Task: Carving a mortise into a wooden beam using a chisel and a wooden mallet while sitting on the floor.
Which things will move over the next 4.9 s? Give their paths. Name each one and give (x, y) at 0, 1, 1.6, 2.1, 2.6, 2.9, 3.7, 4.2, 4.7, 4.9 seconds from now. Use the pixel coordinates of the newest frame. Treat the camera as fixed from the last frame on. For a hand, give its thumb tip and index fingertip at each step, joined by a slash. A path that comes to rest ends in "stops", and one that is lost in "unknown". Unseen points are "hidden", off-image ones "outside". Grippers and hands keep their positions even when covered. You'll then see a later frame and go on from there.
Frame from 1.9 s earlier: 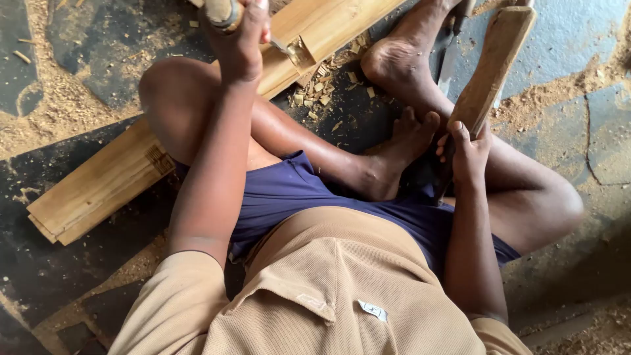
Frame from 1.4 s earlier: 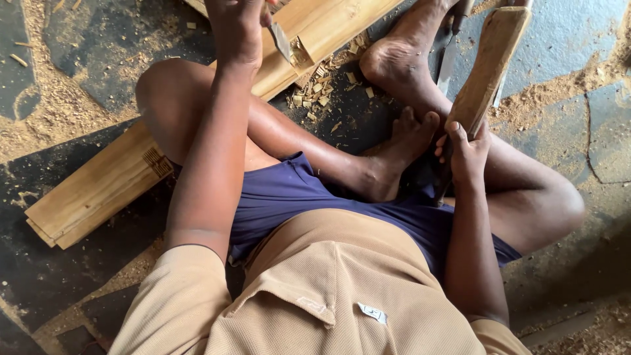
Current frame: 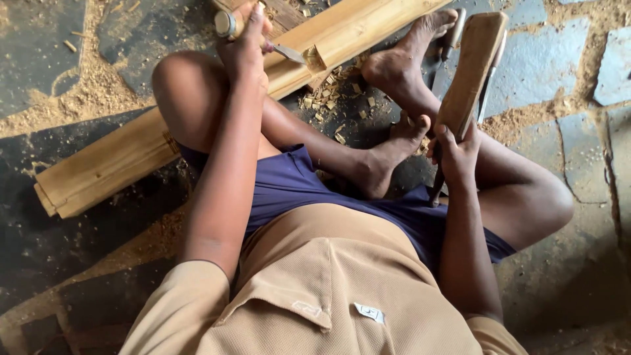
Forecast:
wooden-handled chisel with metal ring: (258, 40) (293, 46) (309, 68) (311, 73) (310, 66) (312, 48) outside (294, 12) (302, 12) (302, 9)
wooden mallet: (467, 91) outside (285, 45) (277, 53) (261, 41) (304, 48) (476, 100) (483, 93) (476, 94) (477, 93)
left hand: (254, 5)/(250, 6) (302, 29)/(299, 40) (317, 43)/(309, 36) (322, 53)/(315, 48) (323, 54)/(317, 45) (330, 47)/(326, 45) outside outside/(302, 7) outside/(312, 11) outside/(311, 10)
right hand: (440, 123)/(448, 115) (425, 18)/(434, 4) (329, 84)/(290, 6) (317, 101)/(286, 17) (307, 89)/(264, 3) (333, 87)/(304, 14) (461, 129)/(452, 130) (468, 124)/(456, 130) (464, 124)/(450, 133) (464, 124)/(451, 133)

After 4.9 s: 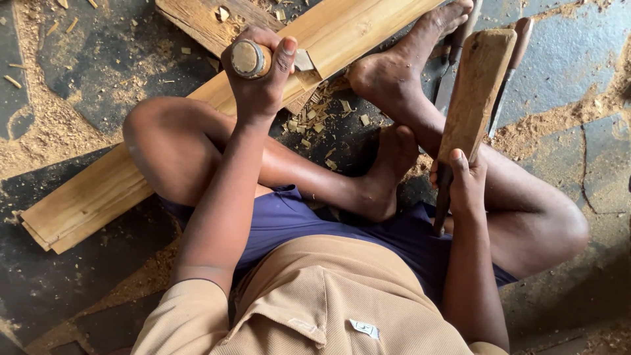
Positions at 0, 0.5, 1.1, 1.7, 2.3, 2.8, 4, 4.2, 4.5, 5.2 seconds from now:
wooden-handled chisel with metal ring: (271, 60) (274, 65) (314, 18) (312, 26) (299, 98) (275, 73) (279, 65) (284, 58) (290, 57) (278, 67)
wooden mallet: (470, 113) (468, 116) (626, 134) (573, 33) (399, 91) (473, 114) (484, 147) (449, 138) (352, 103) (334, 85)
left hand: (292, 41)/(282, 58) (296, 46)/(289, 60) (337, 4)/outside (338, 13)/(327, 5) (326, 81)/(310, 87) (295, 52)/(289, 59) (297, 44)/(294, 51) (307, 44)/(304, 53) (308, 50)/(294, 45) (325, 24)/(318, 40)
right hand: (458, 148)/(445, 153) (456, 150)/(445, 154) outside (365, 55)/(442, 33) (384, 136)/(416, 94) (455, 144)/(442, 152) (456, 187)/(463, 126) (366, 168)/(396, 118) (334, 148)/(349, 89) (341, 128)/(362, 50)

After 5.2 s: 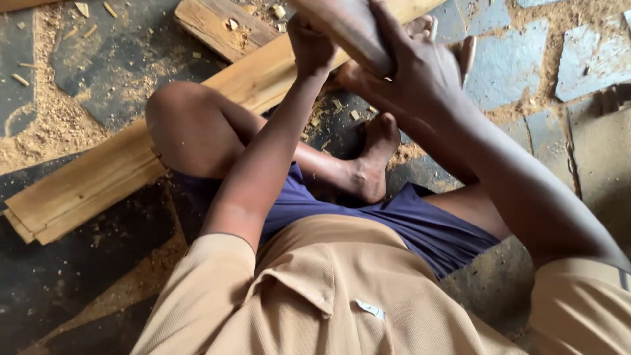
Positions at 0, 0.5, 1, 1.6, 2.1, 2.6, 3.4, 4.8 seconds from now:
wooden-handled chisel with metal ring: (299, 39) (293, 45) (292, 37) (291, 38) hidden hidden (307, 29) (308, 26)
wooden mallet: (357, 35) (433, 71) (440, 76) (430, 54) (331, 42) (351, 38) (421, 29) (442, 94)
left hand: (332, 12)/(326, 27) (306, 19)/(304, 32) (300, 11)/(296, 27) (300, 17)/(299, 28) (306, 42)/(305, 45) (317, 37)/(312, 54) (323, 21)/(319, 25) (324, 13)/(322, 20)
right hand: (362, 76)/(381, 1) (418, 105)/(443, 53) (424, 106)/(444, 66) (410, 88)/(435, 10) (370, 94)/(360, 7) (373, 85)/(382, 15) (370, 64)/(387, 22) (428, 122)/(431, 119)

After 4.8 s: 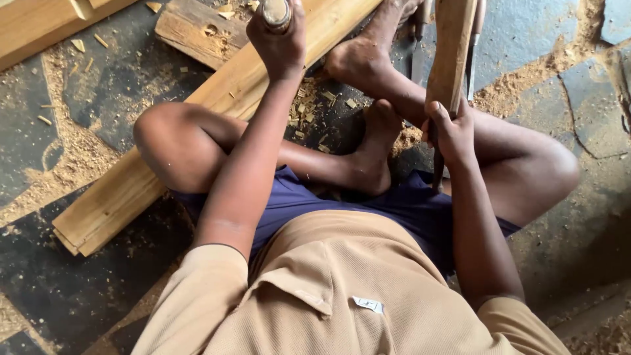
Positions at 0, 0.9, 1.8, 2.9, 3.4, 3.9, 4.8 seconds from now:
wooden-handled chisel with metal ring: (279, 20) (258, 18) (249, 21) hidden hidden outside hidden
wooden mallet: (449, 69) (439, 71) (437, 73) (437, 71) (473, 62) (554, 36) (522, 32)
left hand: (294, 2)/(294, 9) outside/(274, 4) (263, 4)/(257, 4) unknown
right hand: (433, 104)/(438, 99) (425, 110)/(447, 78) (423, 109)/(442, 77) (424, 111)/(449, 73) (457, 102)/(459, 90) (432, 39)/(441, 10) outside/(519, 3)

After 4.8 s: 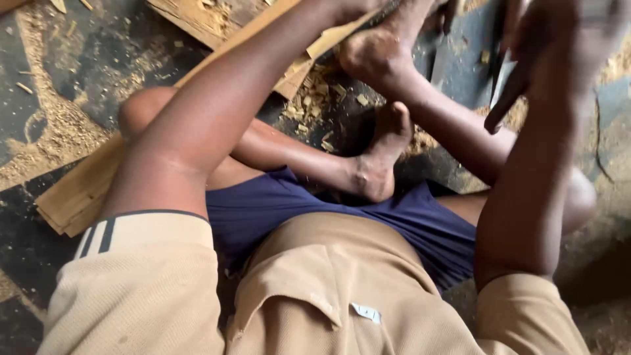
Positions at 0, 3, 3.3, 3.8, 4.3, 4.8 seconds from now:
wooden-handled chisel with metal ring: hidden hidden hidden (339, 8) (268, 51) (268, 48)
wooden mallet: (532, 59) (414, 37) (460, 51) (399, 55) (421, 83) (415, 87)
right hand: (558, 15)/(531, 29) (402, 55)/(405, 38) (419, 51)/(428, 24) (397, 82)/(402, 55) (411, 119)/(410, 118) (407, 128)/(407, 120)

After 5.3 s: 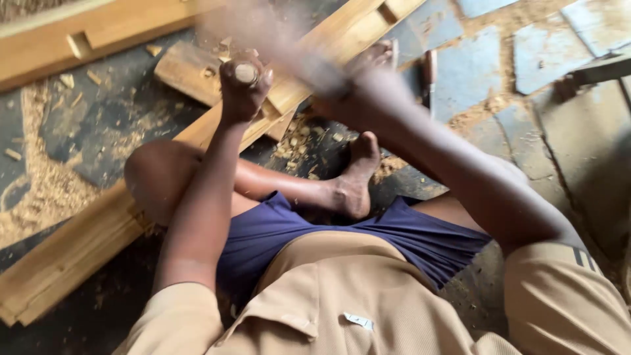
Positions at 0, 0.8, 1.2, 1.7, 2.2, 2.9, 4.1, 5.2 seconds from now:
wooden-handled chisel with metal ring: (247, 78) (232, 69) (264, 73) (241, 83) (245, 75) (241, 79) (393, 110) (329, 76)
wooden mallet: (301, 61) (345, 105) (433, 111) (436, 117) (451, 107) (447, 102) (443, 111) (443, 111)
long wooden beam with mortises: (261, 110) (261, 110) (261, 110) (261, 110) (261, 110) (261, 110) (244, 136) (251, 142)
left hand: (269, 74)/(256, 69) (247, 53)/(234, 52) (283, 68)/(275, 68) (261, 74)/(246, 71) (258, 65)/(244, 53) (259, 66)/(248, 67) (164, 202)/(149, 188) (162, 221)/(154, 198)
right hand: (346, 98)/(357, 61) (351, 136)/(369, 101) (427, 118)/(430, 124) (425, 128)/(448, 115) (427, 114)/(447, 96) (423, 121)/(441, 102) (384, 138)/(383, 138) (334, 99)/(333, 100)

